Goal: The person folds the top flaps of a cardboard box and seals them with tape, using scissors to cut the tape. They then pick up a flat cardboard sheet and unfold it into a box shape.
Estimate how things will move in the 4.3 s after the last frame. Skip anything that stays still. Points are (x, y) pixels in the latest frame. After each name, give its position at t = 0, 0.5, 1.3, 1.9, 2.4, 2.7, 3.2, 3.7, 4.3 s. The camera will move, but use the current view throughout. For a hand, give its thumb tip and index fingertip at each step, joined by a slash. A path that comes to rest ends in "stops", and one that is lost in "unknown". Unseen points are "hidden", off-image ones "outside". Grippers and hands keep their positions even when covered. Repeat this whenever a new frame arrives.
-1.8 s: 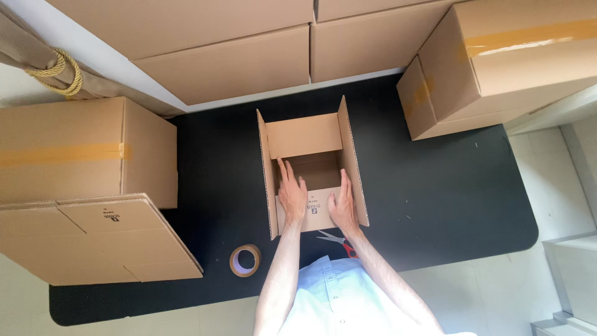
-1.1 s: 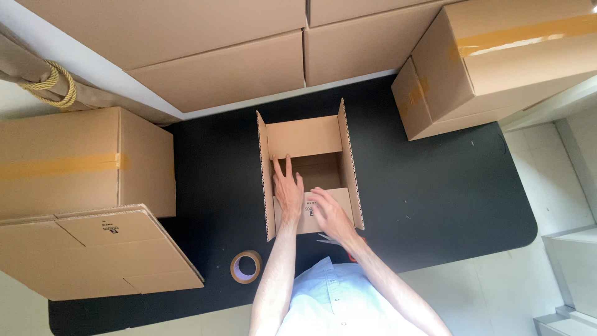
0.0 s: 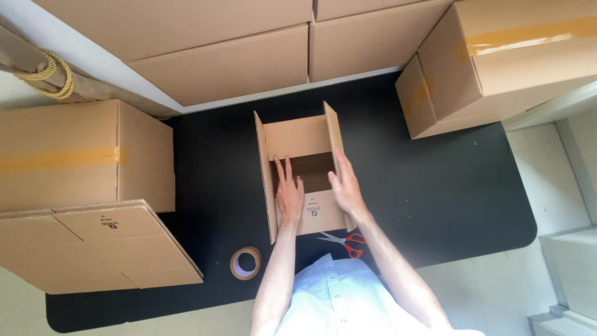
left hand: (298, 179)/(288, 156) (298, 179)/(288, 156) (296, 177)/(293, 163) (278, 171)/(283, 160) (267, 174)/(261, 160) (273, 174)/(266, 160) (312, 178)/(290, 158) (311, 178)/(291, 162) (304, 187)/(287, 173)
right hand: (331, 175)/(334, 149) (307, 199)/(312, 173) (308, 199)/(311, 176) (310, 201)/(314, 176) (310, 201)/(314, 177) (311, 202)/(315, 178) (321, 195)/(317, 179) (306, 215)/(314, 185) (303, 227)/(312, 190)

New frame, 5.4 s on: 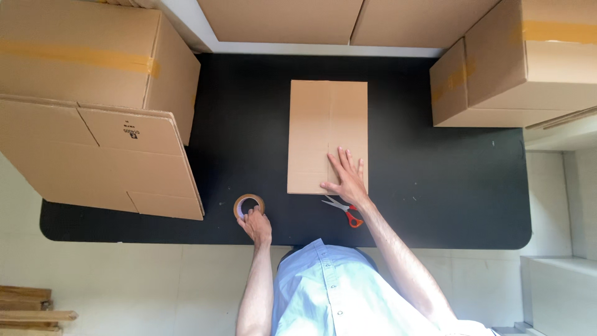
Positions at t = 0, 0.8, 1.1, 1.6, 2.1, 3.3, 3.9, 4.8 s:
roll of brown packing tape: (248, 208) (283, 140) (323, 135) (335, 142) stops
left hand: (264, 215)/(260, 210) (293, 158)/(285, 147) (328, 159)/(327, 146) (336, 164)/(335, 152) (331, 166)/(336, 150) (334, 165)/(338, 156) stops
right hand: (318, 184)/(327, 154) (319, 185)/(331, 153) (318, 185)/(342, 149) (329, 173)/(346, 145) (323, 160)/(323, 148) (325, 159)/(323, 151) stops

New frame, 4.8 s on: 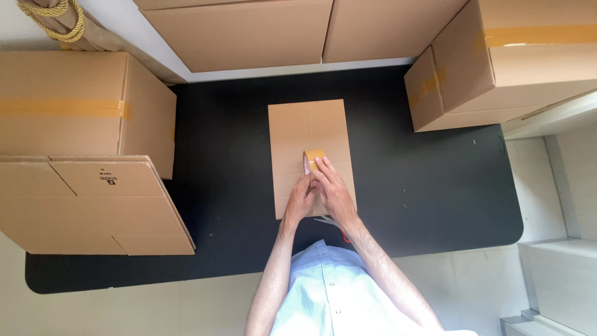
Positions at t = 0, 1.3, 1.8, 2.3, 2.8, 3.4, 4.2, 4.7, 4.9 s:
left hand: (322, 186)/(322, 179) (323, 187)/(322, 180) (325, 186)/(324, 176) (319, 186)/(323, 175) (319, 182)/(321, 177) (322, 184)/(322, 175) (319, 178)/(316, 169) (326, 181)/(322, 173) (315, 181)/(320, 166)
right hand: (313, 182)/(310, 172) (322, 171)/(321, 169) (325, 172)/(325, 170) (328, 173)/(324, 169) (322, 178)/(315, 165) (324, 176)/(321, 174) (328, 185)/(320, 180) (329, 175)/(321, 173) (329, 174)/(321, 174)

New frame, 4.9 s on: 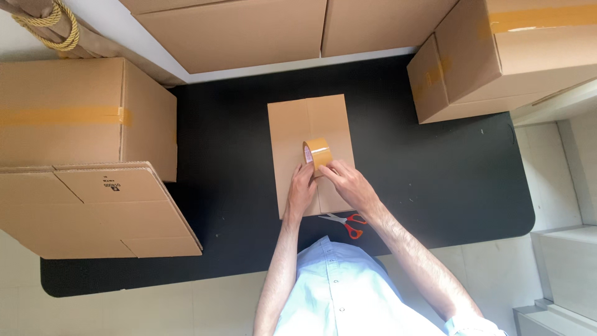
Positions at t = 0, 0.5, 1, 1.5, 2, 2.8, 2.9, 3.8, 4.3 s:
roll of brown packing tape: (317, 157) (319, 155) (318, 150) (322, 156) (312, 153) (311, 146) (310, 142) (316, 157) (312, 159)
left hand: (317, 179)/(322, 163) (324, 177)/(320, 164) (321, 167)/(318, 160) (330, 178)/(324, 170) (313, 166)/(311, 170) (316, 161)/(317, 159) (313, 157)/(314, 165) (314, 148)/(330, 162) (308, 150)/(324, 162)
right hand: (331, 172)/(322, 172) (335, 174)/(320, 162) (337, 183)/(322, 175) (342, 179)/(328, 173) (332, 190)/(319, 186) (340, 168)/(327, 164) (336, 131)/(330, 127) (297, 86)/(289, 70) (298, 95)/(290, 80)

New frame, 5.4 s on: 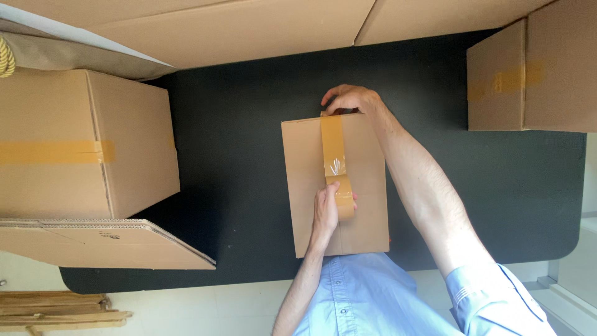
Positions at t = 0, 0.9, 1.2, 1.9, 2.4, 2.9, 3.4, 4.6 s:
small cardboard box: (335, 185) (341, 186) (343, 188) (346, 196) (344, 192) (343, 189) (342, 189) (336, 188)
roll of brown packing tape: (340, 198) (343, 197) (345, 197) (346, 201) (344, 199) (344, 197) (343, 202) (347, 231)
left hand: (335, 181)/(356, 198) (339, 181)/(358, 197) (342, 182)/(358, 198) (344, 211)/(346, 204) (347, 260)/(356, 236) (345, 252)/(353, 231) (347, 252)/(353, 231) (349, 249)/(346, 228)
right hand: (322, 117)/(322, 106) (336, 105)/(355, 126) (352, 104)/(351, 119) (365, 227)/(348, 212) (338, 220)/(338, 209) (337, 220)/(337, 211) (337, 227)/(336, 217) (347, 238)/(345, 226)

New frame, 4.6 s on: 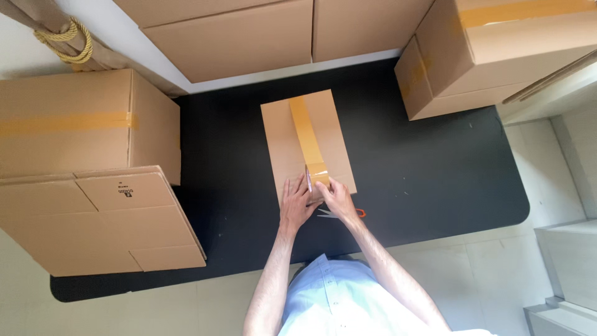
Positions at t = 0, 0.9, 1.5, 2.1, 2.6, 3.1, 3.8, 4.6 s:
roll of brown packing tape: (318, 181) (327, 218) (326, 221) (330, 231) (331, 228) (331, 229) (326, 219) (324, 207)
left hand: (323, 204)/(318, 184) (315, 199)/(319, 179) (320, 196)/(319, 179) (322, 191)/(318, 176) (325, 191)/(316, 168) (303, 187)/(301, 162) (327, 191)/(300, 160) (328, 192)/(299, 161)
right hand: (317, 184)/(317, 180) (327, 215)/(321, 215) (328, 213)/(323, 226) (331, 219)/(328, 237) (337, 220)/(336, 236) (337, 221)/(335, 236) (331, 217)/(330, 226) (354, 219)/(355, 206)

